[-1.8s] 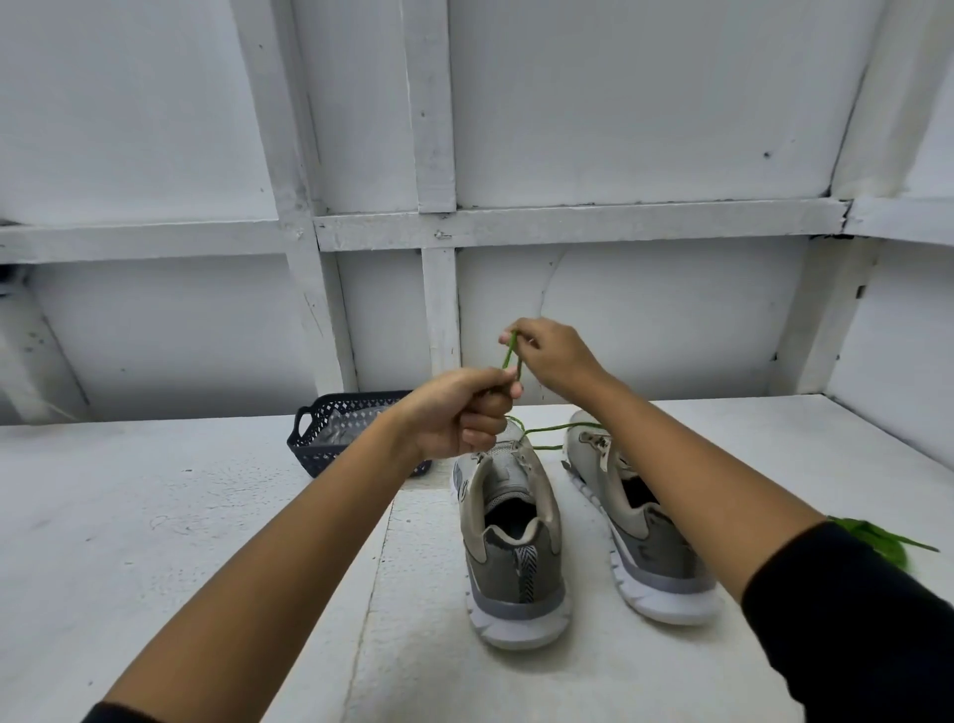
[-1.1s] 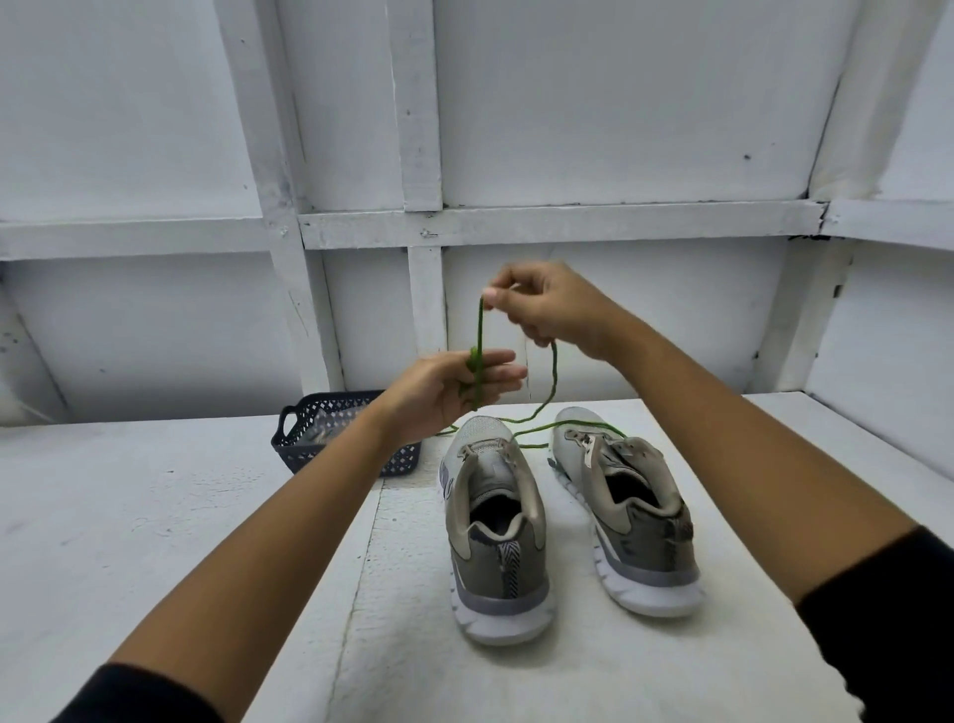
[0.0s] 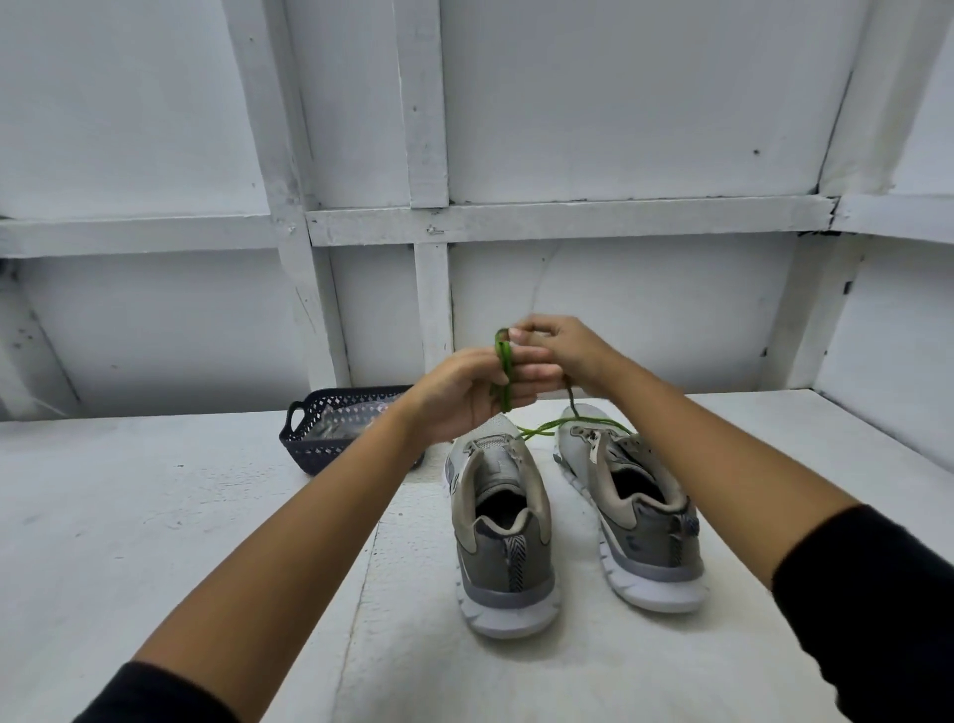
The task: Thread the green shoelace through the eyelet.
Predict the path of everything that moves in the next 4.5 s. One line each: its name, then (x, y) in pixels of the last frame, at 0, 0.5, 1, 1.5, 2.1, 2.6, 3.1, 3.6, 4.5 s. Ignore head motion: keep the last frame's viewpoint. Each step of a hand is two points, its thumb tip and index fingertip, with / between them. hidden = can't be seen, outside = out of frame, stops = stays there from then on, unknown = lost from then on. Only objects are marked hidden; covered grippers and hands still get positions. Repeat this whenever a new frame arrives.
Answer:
green shoelace: (504, 367) (479, 374) (489, 353) (517, 384) (490, 365) (486, 342) (491, 377) (476, 351) (477, 355)
left hand: (512, 381)/(552, 363) (487, 336)/(519, 365) (470, 299)/(528, 330) (519, 323)/(561, 375) (475, 314)/(518, 348) (467, 293)/(516, 317) (488, 313)/(526, 364) (433, 297)/(508, 326) (452, 303)/(499, 334)
right hand: (513, 338)/(505, 345) (509, 321)/(513, 340) (495, 399)/(489, 433) (524, 306)/(527, 332) (522, 309)/(526, 339) (499, 398)/(504, 431) (506, 345)/(522, 351) (501, 390)/(504, 423) (504, 389)/(507, 424)

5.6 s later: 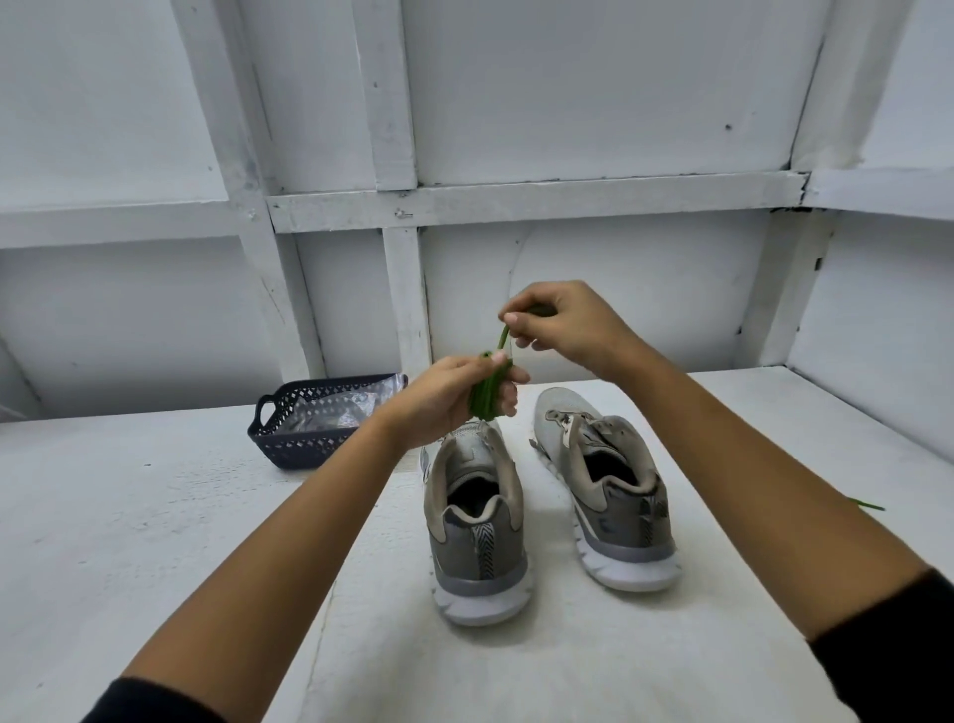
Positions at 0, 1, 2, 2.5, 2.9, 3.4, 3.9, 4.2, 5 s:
green shoelace: (487, 385) (690, 424) (815, 496) (805, 492) (796, 493) (815, 489) (920, 572) outside outside
green shoelace: (865, 504) (865, 504) (865, 504) (833, 507) (817, 506) (838, 499) (953, 595) outside outside
left hand: (500, 354)/(526, 383) (722, 362)/(708, 394) (811, 470)/(804, 485) (771, 449)/(783, 471) (754, 452)/(763, 474) (753, 488)/(728, 441) (839, 589)/(792, 518) outside/(910, 674) outside
right hand: (509, 317)/(500, 318) (700, 382)/(685, 392) (826, 481)/(832, 484) (791, 506)/(797, 477) (779, 505)/(796, 467) (820, 505)/(815, 467) (926, 596)/(917, 537) outside outside

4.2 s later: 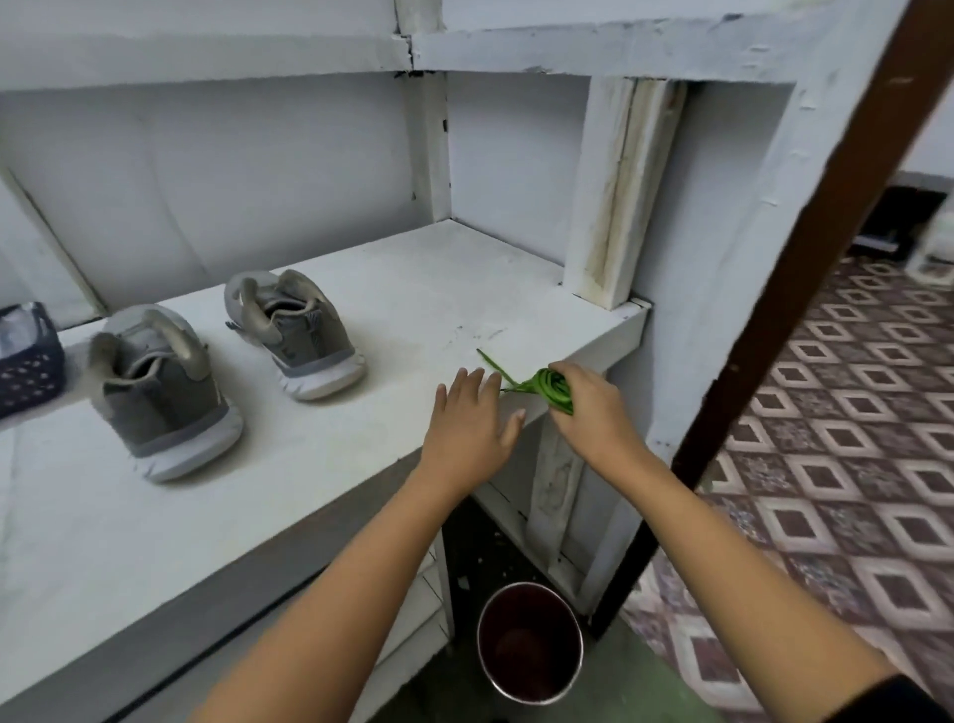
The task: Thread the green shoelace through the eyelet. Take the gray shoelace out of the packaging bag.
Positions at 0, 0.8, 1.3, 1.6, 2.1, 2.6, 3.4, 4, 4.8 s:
green shoelace: (553, 388) (577, 542) (555, 594) hidden hidden hidden hidden hidden hidden
green shoelace: (558, 395) (590, 539) (566, 584) hidden hidden hidden hidden hidden hidden
clear plastic bag: (15, 331) (15, 331) (15, 331) (15, 331) (15, 331) (15, 331) (15, 331) outside (26, 354)
left hand: (520, 407)/(493, 368) (531, 558)/(514, 516) (530, 602)/(513, 564) (527, 603)/(510, 566) (559, 548)/(539, 505) (606, 396)/(578, 368) (227, 280)/(178, 242) outside (39, 356)/(25, 362)
right hand: (549, 404)/(548, 363) (575, 559)/(574, 519) (548, 608)/(553, 568) (556, 604)/(563, 572) (573, 532)/(582, 511) (618, 345)/(625, 309) (280, 245)/(283, 206) outside/(2, 320) (33, 356)/(48, 356)

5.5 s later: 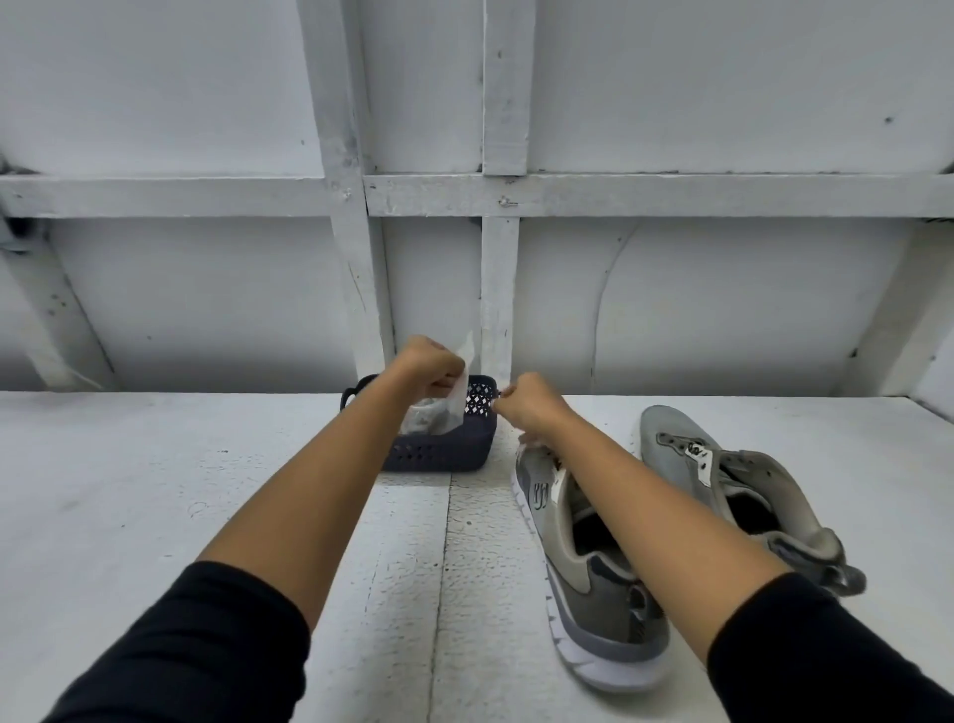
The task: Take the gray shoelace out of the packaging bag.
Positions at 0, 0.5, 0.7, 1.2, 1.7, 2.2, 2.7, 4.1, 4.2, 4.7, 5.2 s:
clear plastic bag: (444, 400) (502, 385) (507, 387) (514, 375) (536, 369) (571, 352) (566, 365) (558, 362) (560, 362) (548, 362) (625, 371)
gray shoelace: hidden hidden hidden hidden hidden (546, 375) (563, 377) (589, 377) (595, 372) (684, 365) (845, 410)
gray shoelace: hidden hidden hidden hidden hidden (500, 369) (498, 348) (490, 352) (493, 355) (482, 366) (548, 370)
left hand: (458, 374)/(459, 375) (516, 359)/(522, 353) (522, 365)/(528, 363) (482, 346)/(486, 349) (476, 337)/(482, 355) (486, 352)/(491, 358) (515, 357)/(505, 331) (495, 354)/(483, 331) (495, 358)/(483, 336) (486, 367)/(473, 349) (554, 370)/(548, 356)
right hand: (496, 404)/(500, 409) (522, 351)/(529, 360) (533, 363)/(535, 370) (575, 380)/(576, 373) (573, 372)/(536, 342) (621, 369)/(593, 353) (579, 376)/(572, 380) (586, 373)/(583, 376) (599, 365)/(590, 368) (669, 352)/(670, 351) (818, 388)/(827, 388)

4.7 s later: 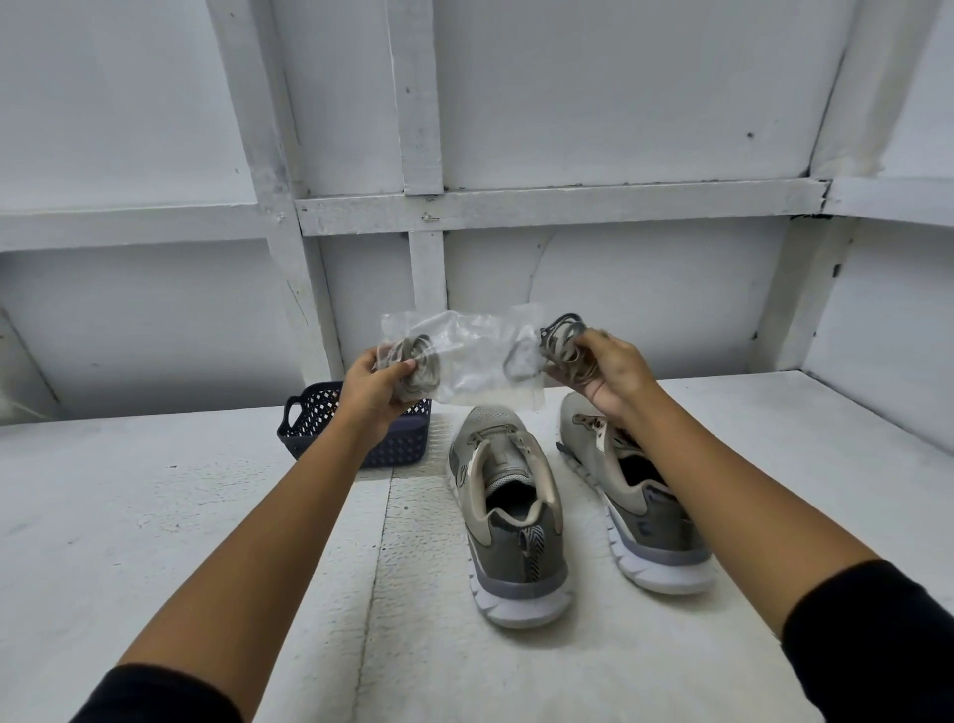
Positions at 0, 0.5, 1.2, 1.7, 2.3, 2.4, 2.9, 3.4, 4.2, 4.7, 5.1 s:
clear plastic bag: (464, 356) (529, 358) (543, 368) (550, 356) (517, 351) (512, 350) (488, 349) (485, 345) (352, 337) (370, 358) (374, 353)
gray shoelace: (563, 347) (694, 376) (721, 488) (736, 476) stops
gray shoelace: (411, 365) (468, 365) (483, 374) (490, 362) (462, 350) (461, 352) (467, 355) (471, 354) (421, 424) (422, 499) (422, 499)
left hand: (414, 366)/(404, 351) (475, 365)/(468, 352) (486, 375)/(480, 359) (494, 364)/(485, 348) (439, 338)/(459, 348) (438, 340)/(456, 351) (445, 342)/(464, 348) (431, 345)/(445, 347) (293, 351)/(304, 351) (312, 358)/(325, 360) (318, 352)/(330, 353)
right hand: (569, 341)/(567, 340) (692, 363)/(697, 362) (713, 474)/(734, 486) (643, 358)/(635, 352) (557, 373)/(539, 363) (555, 374)/(529, 364) (495, 365)/(494, 372) (496, 355)/(490, 354) (420, 414)/(418, 417) (418, 465)/(419, 471) (443, 335)/(457, 342)

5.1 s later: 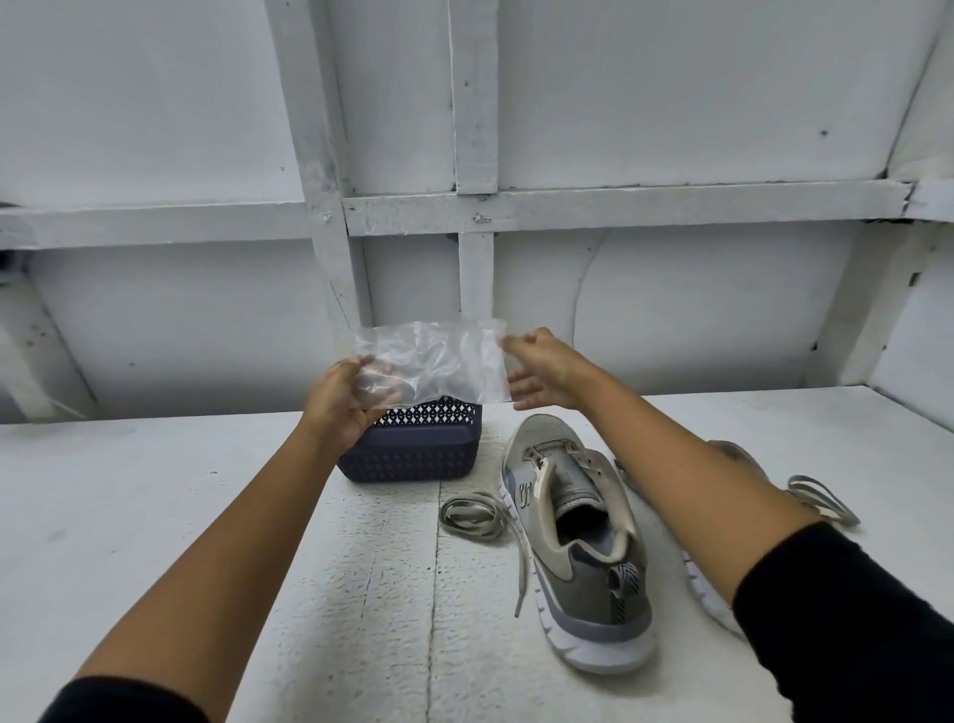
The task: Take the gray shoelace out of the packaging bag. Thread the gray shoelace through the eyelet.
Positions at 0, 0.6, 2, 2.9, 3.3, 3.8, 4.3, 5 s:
clear plastic bag: (432, 362) (405, 410) (437, 426) stops
gray shoelace: (474, 516) (474, 516) (484, 504) (491, 343) (489, 360) (501, 308) (514, 293) (563, 344)
left hand: (365, 359)/(378, 360) (348, 405)/(360, 404) (479, 500)/(468, 513) (462, 353)/(470, 358) (465, 343)/(477, 357) (492, 286)/(507, 296) (486, 249)/(513, 282) (468, 339)/(470, 342)
right hand: (497, 343)/(510, 350) (474, 404)/(464, 405) (495, 453)/(496, 459) (645, 332)/(643, 325) (600, 351)/(596, 355) (522, 417)/(518, 432) (521, 360)/(516, 378) (611, 297)/(603, 312)

